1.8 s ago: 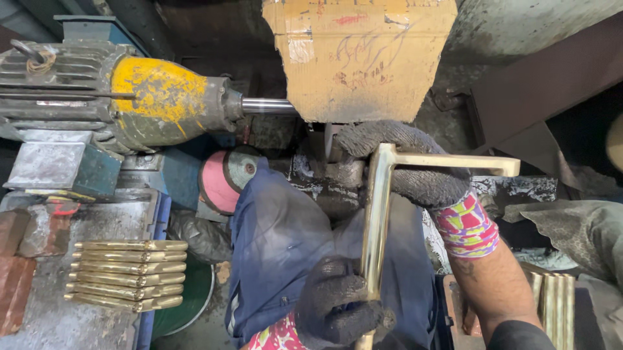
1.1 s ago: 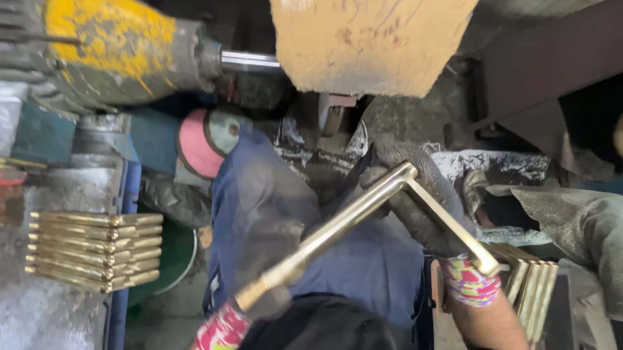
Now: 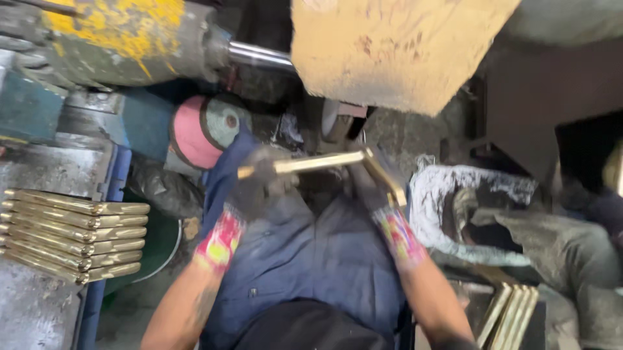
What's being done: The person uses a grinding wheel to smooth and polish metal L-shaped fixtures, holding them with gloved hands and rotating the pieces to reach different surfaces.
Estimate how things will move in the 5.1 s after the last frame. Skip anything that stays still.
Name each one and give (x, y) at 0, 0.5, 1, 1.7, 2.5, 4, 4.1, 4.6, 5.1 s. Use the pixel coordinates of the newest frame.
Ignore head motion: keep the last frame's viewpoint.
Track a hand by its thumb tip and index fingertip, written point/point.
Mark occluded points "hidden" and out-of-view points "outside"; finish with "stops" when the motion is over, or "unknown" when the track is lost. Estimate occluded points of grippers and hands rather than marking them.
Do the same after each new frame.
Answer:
brass L-shaped fixture: (331, 161) (358, 237) (325, 146) (334, 142) (336, 171) (337, 152) (338, 150) (358, 175) (417, 197)
reddish-brown polishing compound bar: (459, 303) (459, 303) (459, 303) (463, 297) (468, 291) (489, 222) hidden hidden hidden
left hand: (270, 162)/(281, 161) (280, 268)/(281, 234) (283, 143)/(288, 145) (290, 137)/(298, 135) (307, 156)/(307, 162) (299, 139)/(303, 139) (305, 138)/(307, 138) (307, 174)/(313, 175) (303, 290)/(308, 273)
right hand: (347, 159)/(346, 167) (389, 239)/(401, 200) (338, 150)/(335, 151) (352, 155)/(350, 147) (456, 292)/(481, 293) (372, 186)/(371, 176) (360, 189)/(359, 175) (357, 218)/(345, 191) (328, 217)/(323, 187)

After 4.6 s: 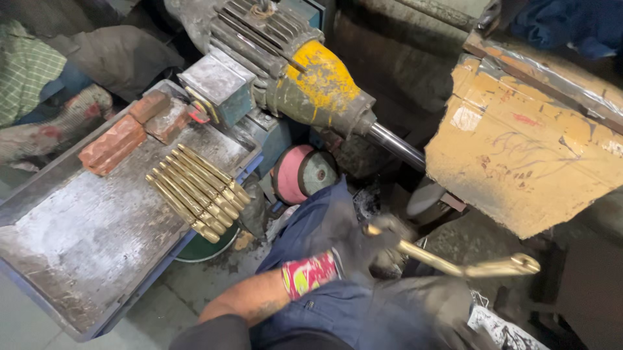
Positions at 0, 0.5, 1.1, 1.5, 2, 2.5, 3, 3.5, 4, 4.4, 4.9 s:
brass L-shaped fixture: (438, 262) (506, 300) (441, 277) (436, 300) (429, 263) (423, 258) (398, 244) (425, 265) (392, 239) (424, 260) (393, 244)
left hand: (396, 239)/(399, 242) (379, 319)/(380, 311) (400, 221)/(419, 232) (406, 237)/(413, 244) (405, 234)/(405, 239) (404, 245)/(402, 252) (372, 231)/(373, 238) (396, 255)/(396, 264) (376, 244)/(375, 241) (403, 258)/(398, 259) (370, 247)/(370, 245)
right hand: (446, 289)/(436, 266) (422, 276)/(418, 254) (417, 337)/(416, 320) outside/(462, 342) (488, 297)/(467, 291) (484, 270)/(462, 266) (456, 252)/(436, 260) (487, 269)/(466, 272) (453, 249)/(432, 259) (486, 273)/(461, 279) (453, 249)/(436, 259)

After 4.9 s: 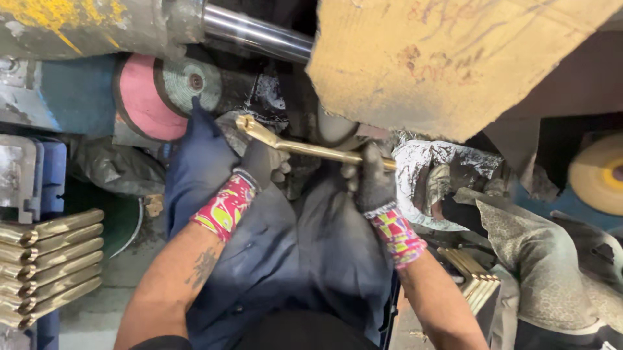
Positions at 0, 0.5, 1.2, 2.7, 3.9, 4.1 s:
brass L-shaped fixture: (307, 150) (348, 155) (310, 148) (336, 154) (371, 252) (417, 319)
left hand: (288, 154)/(287, 149) (325, 150)/(324, 144) (289, 149)/(286, 141) (297, 130)/(308, 145) (356, 200)/(365, 195) (450, 260)/(468, 242)
right hand: (371, 145)/(357, 158) (416, 162)/(390, 160) (370, 147)/(353, 162) (408, 160)/(384, 155) outside/(392, 309) outside/(405, 338)

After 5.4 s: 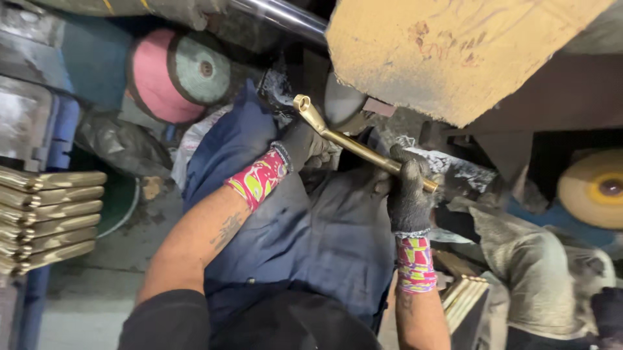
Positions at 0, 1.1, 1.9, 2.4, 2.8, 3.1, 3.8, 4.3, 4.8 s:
brass L-shaped fixture: (352, 147) (344, 150) (345, 144) (355, 169) (354, 141) (318, 136) (346, 144) (337, 136) (338, 141)
left hand: (322, 167)/(331, 160) (318, 151)/(320, 141) (321, 132)/(317, 125) (308, 143)/(313, 146) (333, 147)/(331, 142) (299, 141)/(296, 135) (322, 144)/(325, 138) (316, 134)/(314, 126) (310, 122)/(317, 129)
right hand: (412, 164)/(395, 152) (411, 164)/(386, 162) (414, 164)/(386, 161) (447, 211)/(421, 189) (422, 147)/(404, 143) (387, 132)/(374, 133) (416, 148)/(398, 148) (405, 140)/(386, 140) (411, 148)/(391, 150)

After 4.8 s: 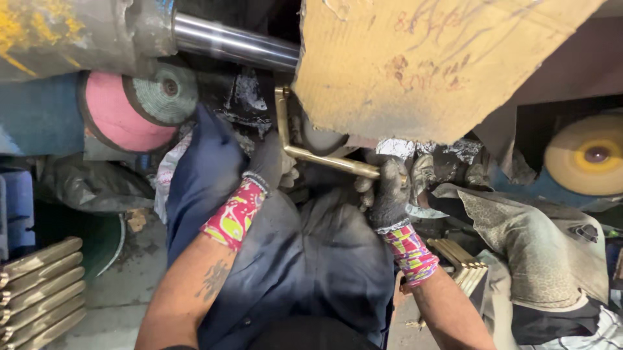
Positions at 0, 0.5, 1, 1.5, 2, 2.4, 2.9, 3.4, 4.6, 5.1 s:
brass L-shaped fixture: (316, 158) (285, 154) (406, 288) outside (422, 349) (338, 207) (314, 177) (285, 174) (304, 281) (296, 275)
reddish-brown polishing compound bar: (442, 296) (442, 296) (442, 296) (442, 296) (442, 296) (448, 291) (457, 283) (321, 187) (434, 297) (434, 297)
left hand: (285, 139)/(294, 144) (263, 159)/(263, 140) (399, 229)/(422, 212) outside outside/(404, 315) (312, 222)/(299, 207) (288, 189)/(274, 177) (275, 187)/(259, 169) (274, 313)/(250, 309) (271, 326)/(252, 312)
right hand: (391, 164)/(371, 164) (354, 149)/(342, 160) outside outside outside/(472, 335) (471, 281)/(494, 279) (475, 283)/(463, 256) (312, 186)/(321, 174) (439, 261)/(469, 238) (357, 231)/(353, 188)

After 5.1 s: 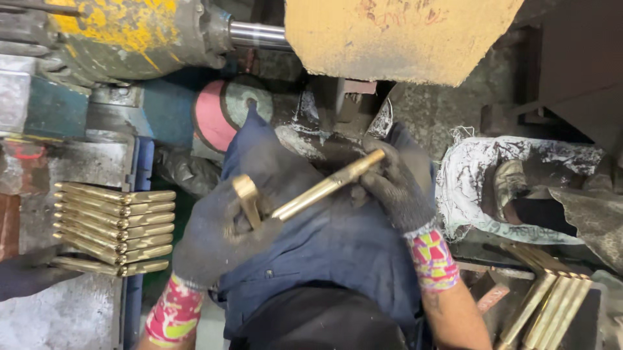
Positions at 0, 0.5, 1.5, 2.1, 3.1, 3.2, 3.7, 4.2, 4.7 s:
brass L-shaped fixture: (307, 199) (304, 145) (307, 148) (303, 154) (306, 150) (307, 149) (348, 205) (374, 321) (330, 236)
left hand: (276, 223)/(261, 206) (298, 125)/(291, 130) (286, 128)/(290, 134) (275, 128)/(287, 140) (274, 131)/(285, 143) (279, 127)/(292, 138) (319, 220)/(325, 228) outside (303, 261)/(295, 225)
right hand: (369, 177)/(369, 143) (348, 134)/(338, 133) (348, 138)/(345, 132) (346, 142)/(340, 138) (345, 137)/(343, 133) (348, 139)/(346, 136) (393, 138)/(396, 112) (399, 229)/(414, 132) (377, 163)/(377, 133)

